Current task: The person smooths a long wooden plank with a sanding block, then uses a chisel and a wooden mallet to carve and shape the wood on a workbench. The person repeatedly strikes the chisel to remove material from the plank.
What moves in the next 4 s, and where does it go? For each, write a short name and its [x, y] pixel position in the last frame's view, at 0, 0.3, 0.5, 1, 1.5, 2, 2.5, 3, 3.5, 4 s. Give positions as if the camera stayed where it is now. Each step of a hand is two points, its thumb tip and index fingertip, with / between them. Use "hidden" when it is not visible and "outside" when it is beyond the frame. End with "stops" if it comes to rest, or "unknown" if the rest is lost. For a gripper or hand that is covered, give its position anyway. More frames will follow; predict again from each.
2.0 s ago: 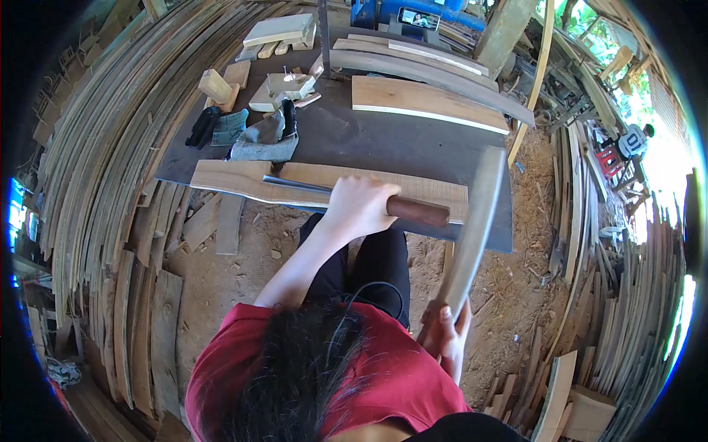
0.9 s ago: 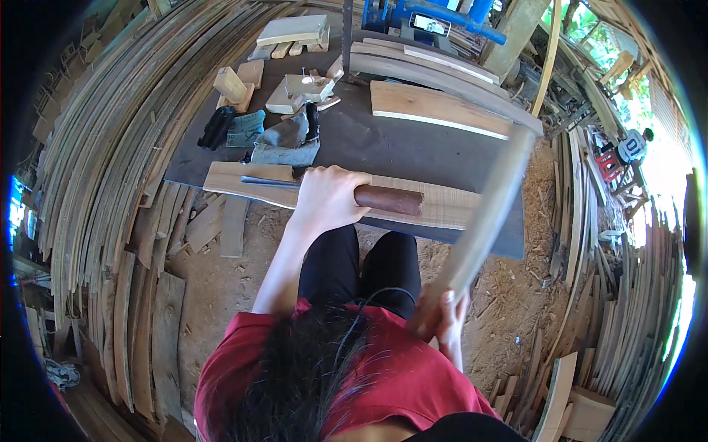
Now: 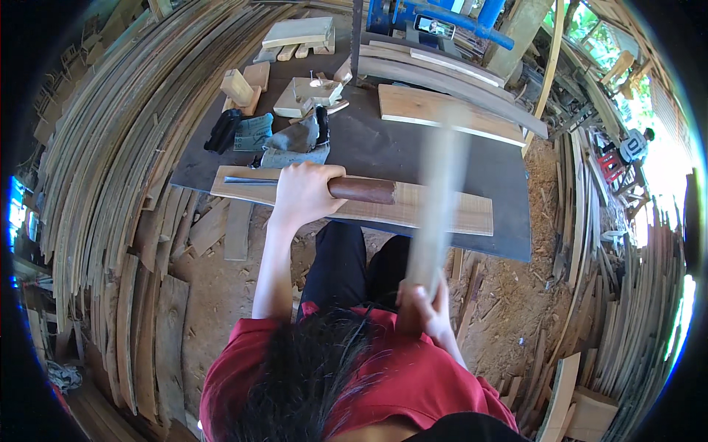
chisel with brown wooden handle: [338, 188] [318, 182] [317, 178] [457, 249] [524, 257] [516, 247] [498, 241] [479, 227] [462, 222] [444, 218]
long wooden mallet stick: [434, 221] [452, 213] [377, 221] [539, 254] [572, 301] [556, 288] [559, 284] [556, 280] [545, 271] [524, 259]
left hand: [340, 193]/[334, 183] [326, 186]/[319, 179] [325, 183]/[318, 174] [454, 254]/[456, 244] [518, 263]/[518, 255] [512, 252]/[511, 244] [493, 243]/[492, 236] [471, 231]/[470, 224] [456, 227]/[453, 218] [439, 223]/[435, 214]
right hand: [415, 287]/[416, 272] [427, 280]/[431, 267] [390, 292]/[401, 273] [502, 299]/[507, 282] [546, 328]/[550, 317] [523, 328]/[533, 313] [524, 323]/[532, 310] [527, 311]/[525, 299] [508, 303]/[509, 291] [489, 304]/[489, 288]

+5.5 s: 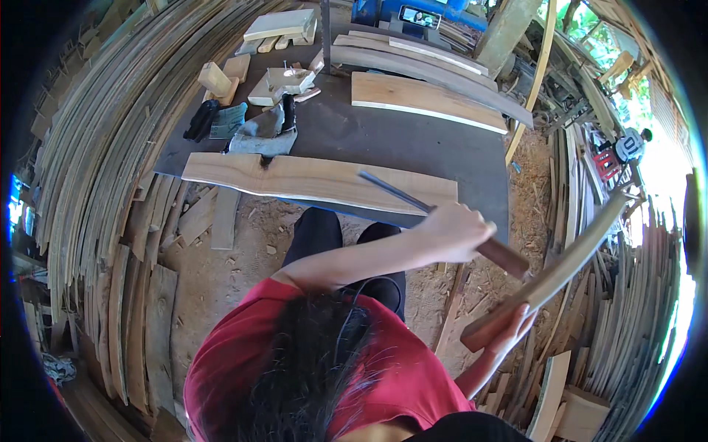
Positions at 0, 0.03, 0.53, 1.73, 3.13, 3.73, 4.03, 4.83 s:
chisel with brown wooden handle: [487, 248] [494, 253] [517, 251] [470, 222] [425, 209] [411, 211] [400, 208] [376, 202]
long wooden mallet stick: [555, 276] [562, 279] [557, 294] [509, 277] [504, 259] [505, 258] [487, 248] [460, 240]
left hand: [465, 244]/[469, 231] [475, 251]/[479, 239] [499, 254]/[497, 242] [456, 226]/[453, 215] [412, 217]/[411, 201] [400, 217]/[399, 204] [389, 215]/[387, 202] [365, 207]/[369, 193]
right hand: [524, 305]/[532, 295] [530, 308]/[539, 299] [527, 324]/[539, 317] [482, 320]/[495, 308] [475, 303]/[472, 293] [474, 296]/[470, 285] [457, 295]/[458, 281] [440, 296]/[440, 286]

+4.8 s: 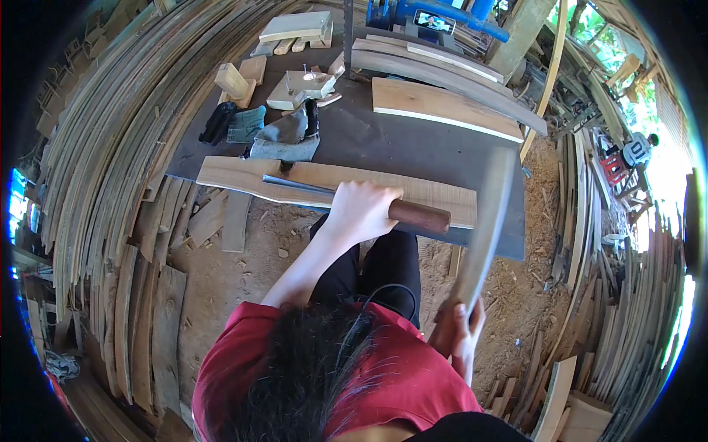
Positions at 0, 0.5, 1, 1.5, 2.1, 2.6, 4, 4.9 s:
chisel with brown wooden handle: [398, 210] [387, 208] [375, 204] [355, 195] [323, 183] [306, 182] [471, 253] [445, 232]
long wooden mallet stick: [479, 249] [496, 244] [505, 243] [487, 236] [406, 214] [415, 199] [563, 296] [542, 286]
left hand: [387, 216]/[391, 201] [379, 217]/[380, 203] [367, 212]/[366, 198] [353, 202]/[351, 190] [323, 186]/[322, 177] [311, 185]/[308, 178] [461, 255]/[461, 244] [440, 234]/[437, 226]
right hand: [459, 304]/[458, 293] [465, 296]/[465, 282] [472, 289]/[472, 275] [445, 287]/[448, 269] [404, 280]/[409, 266] [405, 268]/[414, 255] [530, 329]/[527, 307] [501, 320]/[510, 304]

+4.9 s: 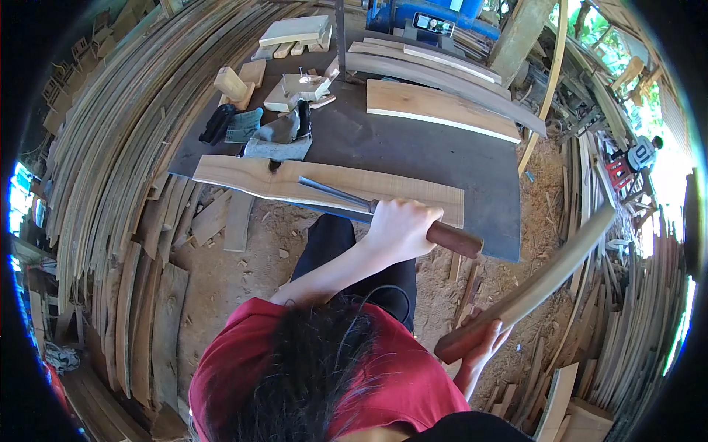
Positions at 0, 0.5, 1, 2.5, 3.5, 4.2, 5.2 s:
chisel with brown wooden handle: [436, 232] [420, 226] [406, 217] [319, 181] [265, 159] [456, 253] [422, 222]
long wooden mallet stick: [538, 290] [523, 287] [494, 258] [396, 224] [382, 192] [538, 273] [500, 261]
left hand: [430, 234]/[427, 225] [415, 228]/[411, 220] [400, 220]/[397, 211] [316, 185]/[314, 174] [279, 164]/[271, 155] [446, 257]/[447, 243] [418, 225]/[414, 214]
right hand: [494, 324]/[504, 307] [474, 317]/[486, 302] [450, 313]/[467, 294] [391, 291]/[400, 266] [378, 253]/[380, 243] [504, 312]/[508, 295] [470, 312]/[476, 293]

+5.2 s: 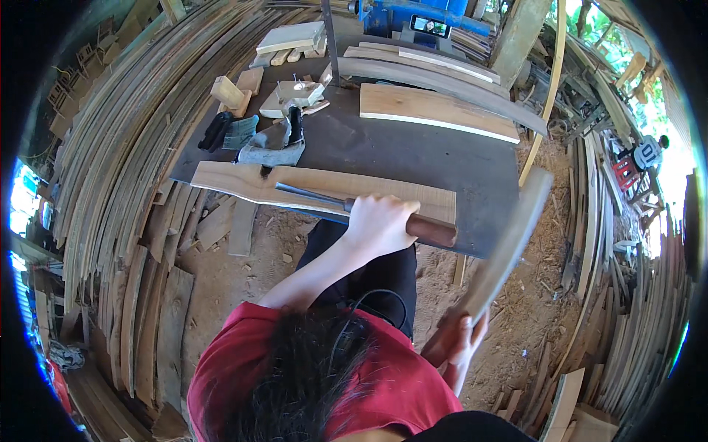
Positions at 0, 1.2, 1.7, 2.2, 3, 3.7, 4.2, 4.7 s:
chisel with brown wooden handle: [415, 225] [355, 196] [323, 188] [295, 187] [271, 176] [281, 199] [454, 299] [481, 278]
long wooden mallet stick: [498, 265] [413, 233] [401, 226] [398, 215] [348, 200] [409, 190] [562, 275] [574, 299]
left hand: [411, 228]/[406, 217] [354, 205]/[351, 191] [321, 194]/[320, 183] [299, 191]/[295, 182] [278, 181]/[273, 174] [301, 195]/[291, 191] [452, 302]/[456, 287] [466, 281]/[479, 264]
right hand: [465, 318]/[474, 298] [403, 294]/[411, 282] [390, 291]/[400, 278] [384, 281]/[394, 268] [350, 268]/[366, 248] [391, 263]/[403, 245] [517, 311]/[537, 298] [526, 329]/[541, 318]

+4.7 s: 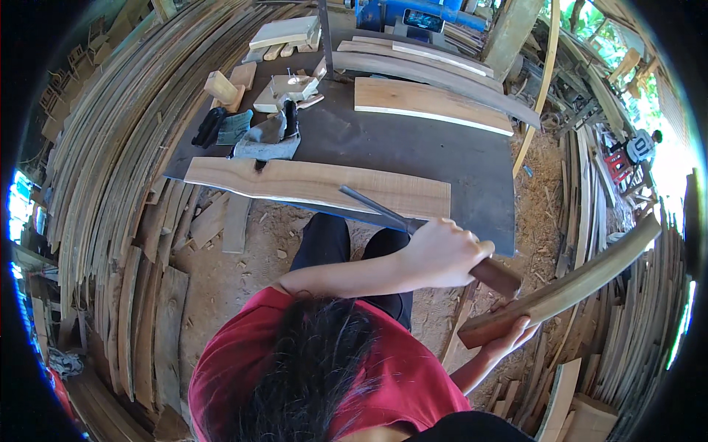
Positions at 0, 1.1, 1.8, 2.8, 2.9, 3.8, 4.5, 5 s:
chisel with brown wooden handle: [479, 269] [417, 220] [392, 205] [335, 197] [335, 197] [305, 184] [268, 175] [245, 165]
long wooden mallet stick: [570, 288] [528, 257] [459, 229] [463, 217] [473, 218] [434, 218] [402, 186] [383, 168]
left hand: [464, 272]/[476, 255] [411, 222]/[411, 211] [386, 213]/[387, 201] [335, 199]/[331, 193] [335, 199]/[331, 192] [307, 185]/[304, 180] [276, 170]/[270, 167] [254, 163]/[247, 161]
right hand: [524, 319]/[538, 307] [478, 303]/[484, 278] [433, 296]/[441, 279] [426, 285]/[434, 267] [418, 286]/[424, 267] [374, 282]/[391, 260] [374, 266]/[392, 239] [359, 251]/[377, 225]

